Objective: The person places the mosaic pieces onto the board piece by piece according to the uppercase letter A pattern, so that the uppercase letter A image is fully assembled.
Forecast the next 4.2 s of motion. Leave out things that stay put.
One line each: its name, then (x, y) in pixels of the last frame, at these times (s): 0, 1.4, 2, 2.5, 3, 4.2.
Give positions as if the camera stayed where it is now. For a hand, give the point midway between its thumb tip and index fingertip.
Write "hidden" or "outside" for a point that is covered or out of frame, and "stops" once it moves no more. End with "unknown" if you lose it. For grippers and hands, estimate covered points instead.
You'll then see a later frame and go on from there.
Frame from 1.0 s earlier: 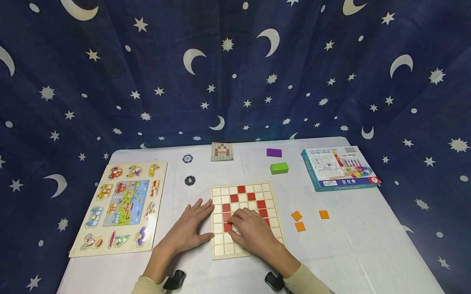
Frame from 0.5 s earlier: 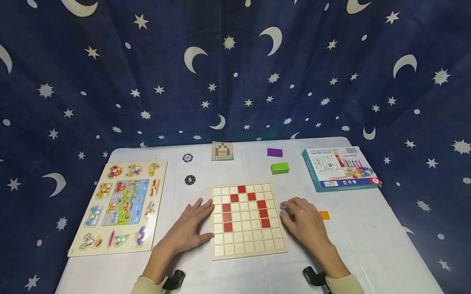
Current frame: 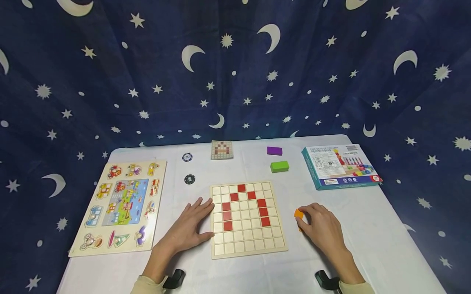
orange square mosaic tile: (299, 214) (235, 215) stops
orange square mosaic tile: (303, 227) (303, 227) (303, 227) (304, 226) (305, 226) (246, 213)
right hand: (301, 216) (236, 217) (259, 214) (300, 226) (304, 228) (250, 212)

